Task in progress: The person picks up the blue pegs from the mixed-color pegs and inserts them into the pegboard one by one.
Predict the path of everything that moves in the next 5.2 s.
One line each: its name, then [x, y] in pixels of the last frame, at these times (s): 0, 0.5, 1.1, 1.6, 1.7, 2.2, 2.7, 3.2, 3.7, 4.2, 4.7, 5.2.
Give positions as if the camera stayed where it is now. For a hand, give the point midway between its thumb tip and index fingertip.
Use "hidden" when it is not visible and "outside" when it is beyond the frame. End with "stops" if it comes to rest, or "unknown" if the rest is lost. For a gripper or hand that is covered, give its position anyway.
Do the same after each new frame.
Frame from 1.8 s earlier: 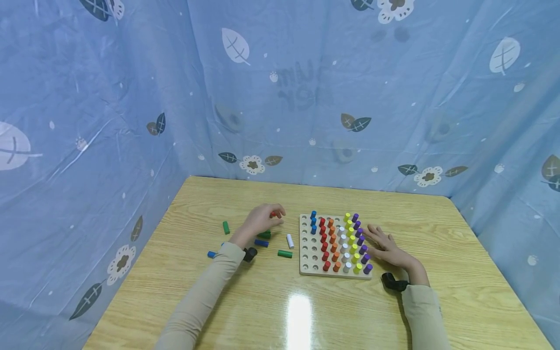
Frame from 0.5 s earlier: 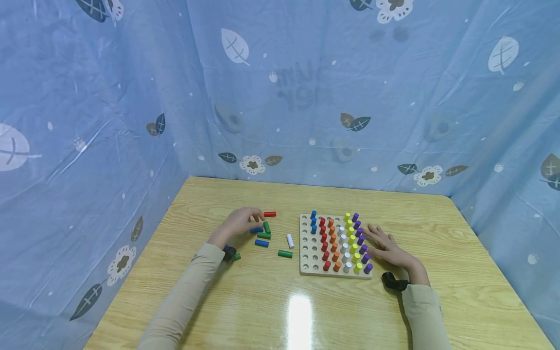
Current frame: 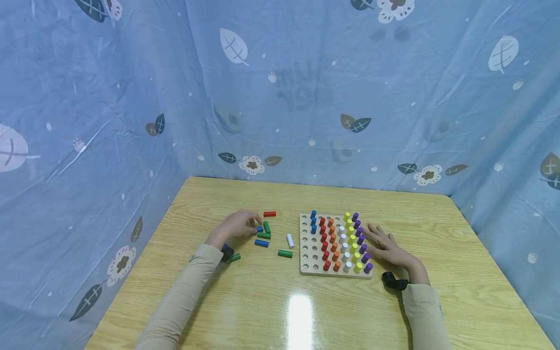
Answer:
blue wooden peg: [258, 229] [258, 228] [263, 222] [270, 222] [272, 222] [280, 223] [288, 224] [295, 226] [302, 227] [309, 230] [313, 232] [315, 234]
left hand: [261, 230] [262, 228] [266, 223] [273, 223] [274, 223] [283, 225] [291, 228] [298, 228] [304, 229] [312, 234] [317, 235] [319, 236]

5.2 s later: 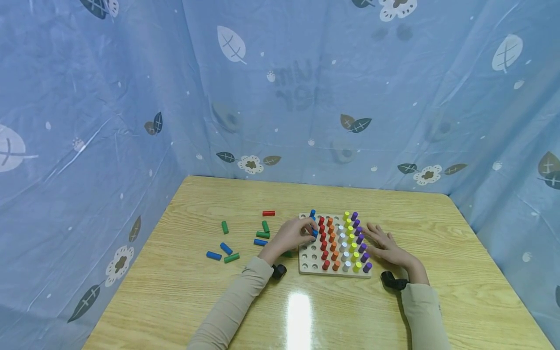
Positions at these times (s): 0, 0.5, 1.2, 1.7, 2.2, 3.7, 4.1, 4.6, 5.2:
blue wooden peg: [260, 242] [260, 242] [260, 242] hidden hidden [263, 244] [263, 244] [267, 242] [279, 236]
left hand: [318, 236] [317, 237] [308, 235] [297, 235] [286, 235] [265, 245] [265, 246] [270, 244] [283, 237]

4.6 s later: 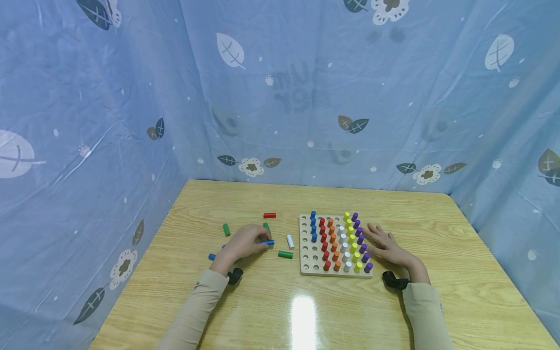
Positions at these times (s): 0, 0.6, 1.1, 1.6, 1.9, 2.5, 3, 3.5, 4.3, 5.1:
blue wooden peg: [268, 243] [279, 237] [287, 236] [297, 238] [301, 238] [310, 238] [313, 240] [316, 242] stops
left hand: [271, 245] [283, 238] [291, 237] [301, 240] [304, 241] [313, 241] [319, 243] [321, 245] [320, 248] [308, 244]

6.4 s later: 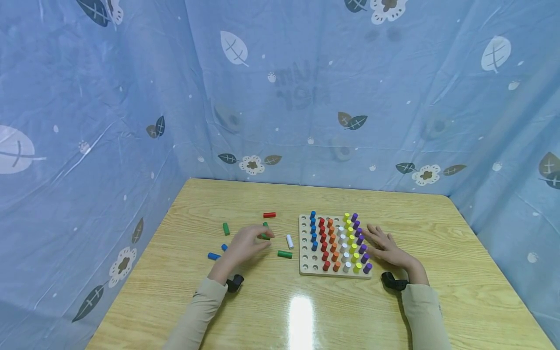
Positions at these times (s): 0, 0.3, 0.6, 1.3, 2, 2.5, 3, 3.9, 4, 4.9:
blue wooden peg: [225, 247] [225, 247] [225, 247] [225, 247] [225, 247] [229, 248] [232, 246] [254, 235] [257, 236] [273, 238]
left hand: [273, 242] [265, 242] [256, 243] [240, 244] [231, 250] [233, 252] [236, 249] [257, 239] [259, 238] [277, 241]

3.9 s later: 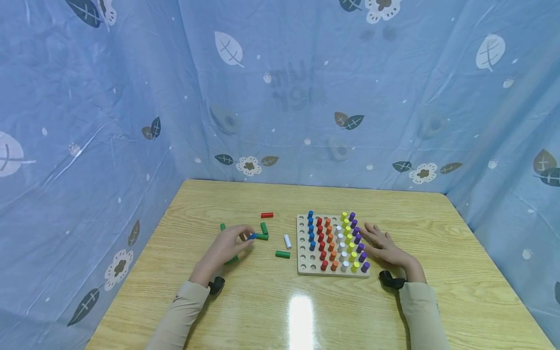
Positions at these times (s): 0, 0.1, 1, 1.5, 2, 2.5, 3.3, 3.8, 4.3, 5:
blue wooden peg: [252, 236] [255, 236] [271, 238] [284, 238] [294, 240] [304, 244] [313, 251] stops
left hand: [255, 240] [257, 238] [275, 242] [287, 241] [298, 244] [307, 248] [316, 255] [317, 256] [309, 253] [288, 250]

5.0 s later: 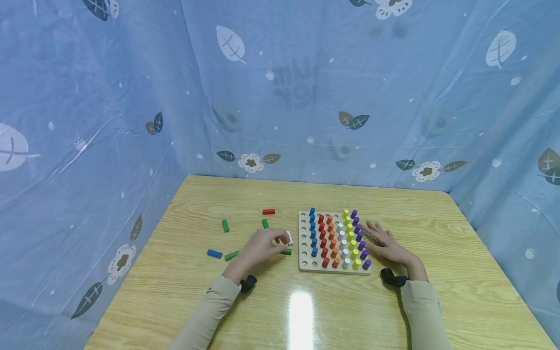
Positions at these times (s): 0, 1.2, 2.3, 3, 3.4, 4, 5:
blue wooden peg: [214, 254] [214, 254] [214, 254] [215, 253] [218, 249] [235, 238] [260, 237]
left hand: [290, 247] [248, 243] [223, 254] [220, 258] [223, 253] [238, 242] [264, 241]

